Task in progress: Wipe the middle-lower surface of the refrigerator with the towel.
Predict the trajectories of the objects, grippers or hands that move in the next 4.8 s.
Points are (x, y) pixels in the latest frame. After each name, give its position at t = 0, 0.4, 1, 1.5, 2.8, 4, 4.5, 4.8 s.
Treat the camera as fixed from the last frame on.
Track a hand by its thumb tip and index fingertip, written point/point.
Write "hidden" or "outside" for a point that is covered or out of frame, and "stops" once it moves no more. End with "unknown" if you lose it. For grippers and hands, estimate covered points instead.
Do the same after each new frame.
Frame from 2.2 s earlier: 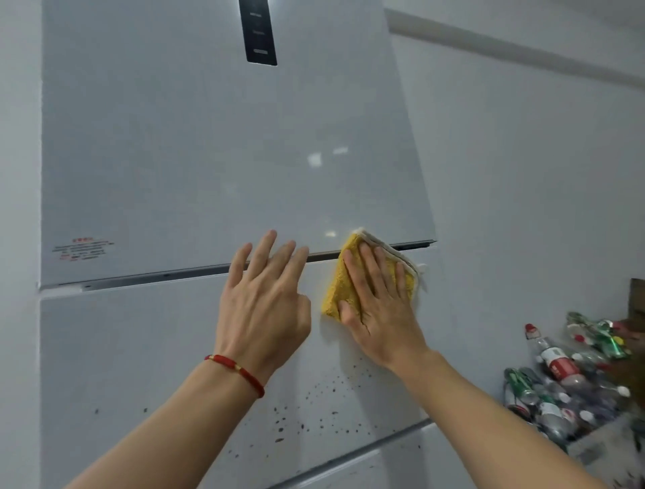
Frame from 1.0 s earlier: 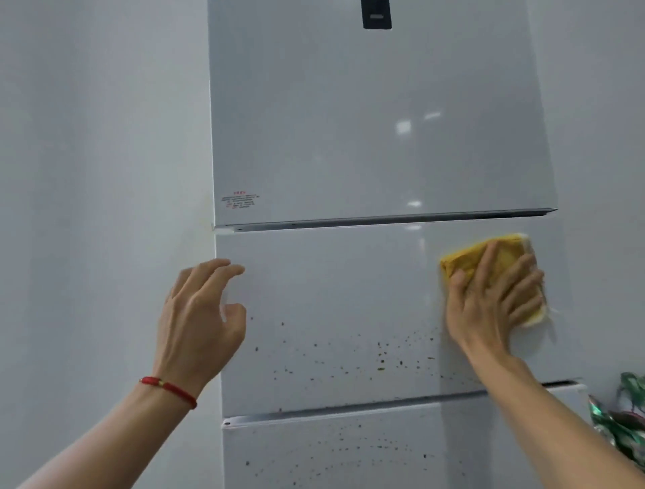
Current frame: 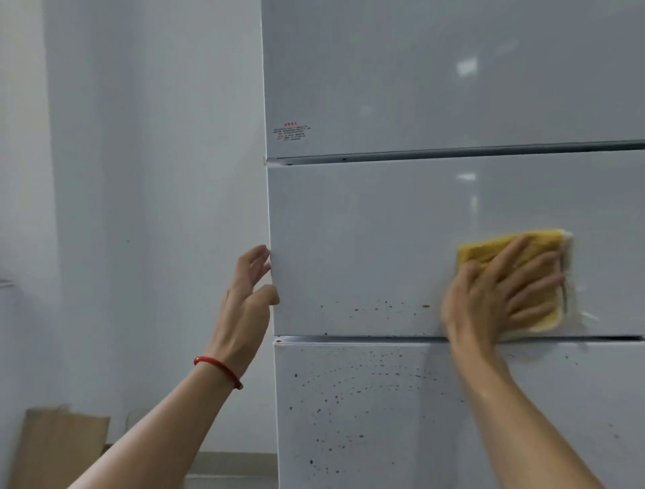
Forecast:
yellow towel: (514, 282) (304, 298) (412, 281) outside (339, 184) (298, 131) (311, 126) (365, 122)
refrigerator door with black display panel: (459, 73) (459, 73) (459, 73) (459, 73) (459, 73) outside outside outside
left hand: (273, 297)/(267, 247) (260, 304)/(248, 266) (389, 309)/(405, 264) (380, 297)/(399, 257) (280, 198)/(254, 169) (258, 139)/(270, 150) (262, 126)/(269, 151) (257, 119)/(265, 146)
right hand: (477, 264)/(529, 240) (291, 334)/(274, 290) (375, 325)/(363, 282) (618, 278)/outside (325, 217)/(313, 177) (264, 155)/(266, 114) (302, 133)/(281, 118) (363, 128)/(343, 111)

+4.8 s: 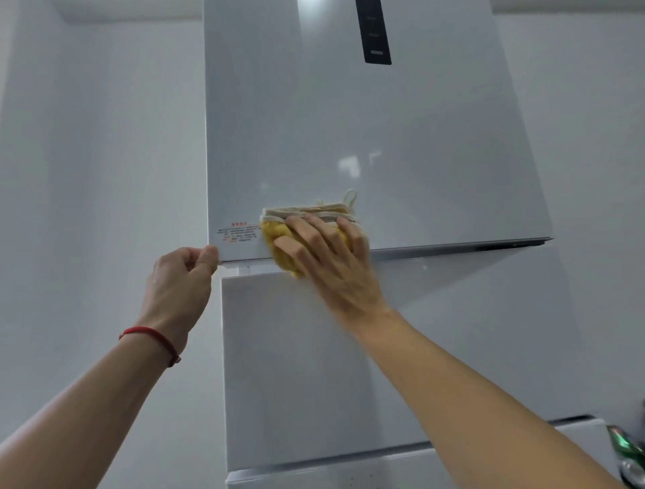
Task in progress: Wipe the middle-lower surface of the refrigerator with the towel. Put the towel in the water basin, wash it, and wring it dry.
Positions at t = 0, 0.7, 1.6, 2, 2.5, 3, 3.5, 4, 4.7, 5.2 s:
yellow towel: (311, 240) (522, 237) (556, 303) (279, 319) (526, 369) (379, 395) outside hidden hidden hidden
refrigerator door with black display panel: (365, 119) (376, 121) (363, 170) (363, 170) (363, 170) (363, 170) hidden hidden hidden hidden
left hand: (209, 244)/(218, 263) (221, 250)/(227, 272) (228, 317)/(224, 305) (225, 334)/(214, 313) (230, 415)/(212, 378) outside/(154, 450) outside unknown
right hand: (310, 244)/(290, 232) (509, 243)/(522, 226) (528, 295)/(555, 275) (247, 348)/(245, 307) (496, 379)/(505, 341) (342, 406)/(357, 366) outside unknown

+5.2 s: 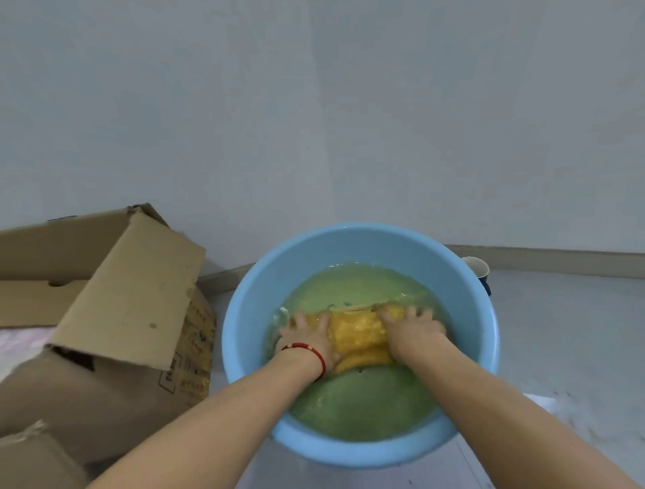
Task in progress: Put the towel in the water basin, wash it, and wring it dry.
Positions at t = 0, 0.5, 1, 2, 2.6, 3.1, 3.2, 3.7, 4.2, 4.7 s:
yellow towel: (357, 336) (354, 329) (357, 338) (345, 350) (350, 350) (352, 330) (355, 319) (344, 275) (372, 282) (380, 319)
left hand: (344, 354)/(325, 314) (349, 297)/(342, 305) (327, 316)/(323, 319) (342, 310)/(355, 335) (331, 321)/(324, 330) (341, 291)/(347, 319) (353, 286)/(347, 302) (367, 225)/(366, 238) (390, 324)/(385, 269) (353, 286)/(370, 281)
right hand: (399, 344)/(380, 309) (344, 292)/(346, 309) (378, 314)/(381, 300) (349, 312)/(359, 322) (360, 318)/(369, 304) (340, 287)/(351, 313) (352, 279)/(365, 309) (336, 301)/(333, 240) (376, 258)/(362, 244) (377, 243)/(330, 314)

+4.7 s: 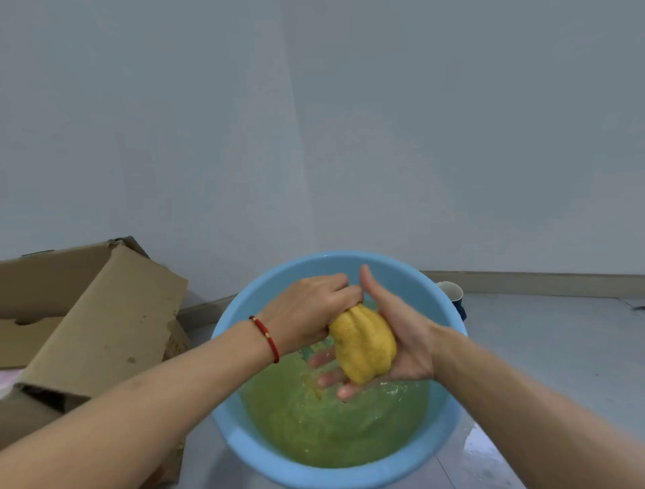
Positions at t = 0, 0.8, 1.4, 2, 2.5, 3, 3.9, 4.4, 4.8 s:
yellow towel: (361, 341) (338, 342) (333, 342) (340, 342) (336, 341) (338, 340) (331, 342) (348, 336) (499, 292)
left hand: (334, 311)/(350, 305) (318, 349)/(319, 345) (338, 378)/(324, 364) (337, 307)/(346, 300) (324, 342)/(317, 341) (343, 366)/(328, 355) (316, 332)/(315, 331) (348, 364)/(340, 357) (508, 310)/(495, 294)
right hand: (355, 268)/(313, 339) (331, 317)/(338, 326) (345, 339)/(338, 323) (317, 361)/(304, 349) (345, 345)/(340, 342) (339, 344)/(336, 324) (331, 352)/(331, 346) (351, 337)/(345, 315) (496, 332)/(515, 308)

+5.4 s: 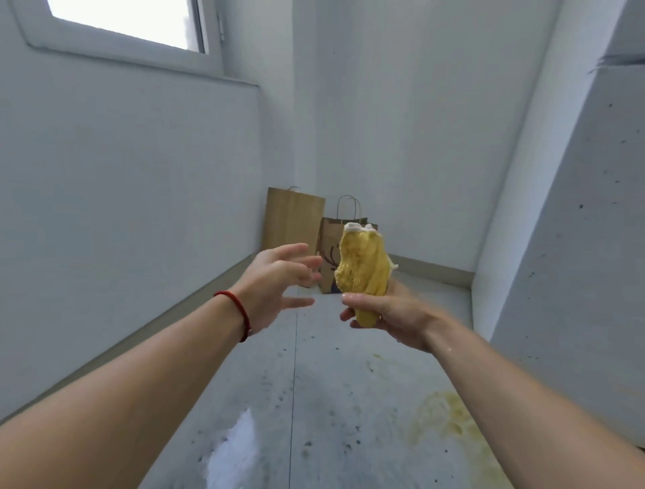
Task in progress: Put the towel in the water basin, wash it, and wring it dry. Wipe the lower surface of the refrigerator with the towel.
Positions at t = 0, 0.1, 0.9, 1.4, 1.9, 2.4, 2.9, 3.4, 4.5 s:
yellow towel: (363, 270) (364, 287) (464, 297) (572, 284) outside outside outside outside outside
left hand: (315, 277)/(309, 250) (356, 278)/(349, 268) (492, 237)/(497, 240) (556, 235)/(534, 244) (644, 344)/outside outside outside (638, 364)/(634, 367) outside
right hand: (340, 301)/(340, 289) (353, 317)/(351, 302) (471, 275)/(444, 287) (610, 258)/(593, 273) outside/(636, 326) outside outside outside outside

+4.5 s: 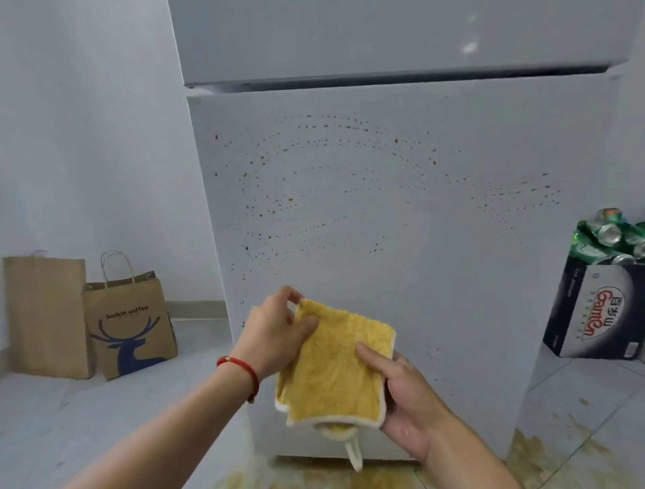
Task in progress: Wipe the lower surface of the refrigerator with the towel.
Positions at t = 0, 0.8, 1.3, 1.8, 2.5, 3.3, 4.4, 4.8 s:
yellow towel: (336, 368) (295, 153) (233, 138) (531, 136) (570, 166) (250, 200) (406, 229) (522, 289)
left hand: (316, 310)/(307, 302) (183, 160)/(176, 141) (158, 123)/(163, 111) (321, 155)/(324, 111) (356, 154)/(368, 115) (205, 230)/(185, 197) (278, 255)/(267, 207) (343, 280)/(351, 224)
right hand: (355, 344)/(337, 343) (263, 166)/(276, 146) (183, 152)/(192, 95) (495, 123)/(565, 76) (564, 128)/(634, 118) (236, 228)/(208, 185) (375, 245)/(383, 194) (537, 264)/(580, 281)

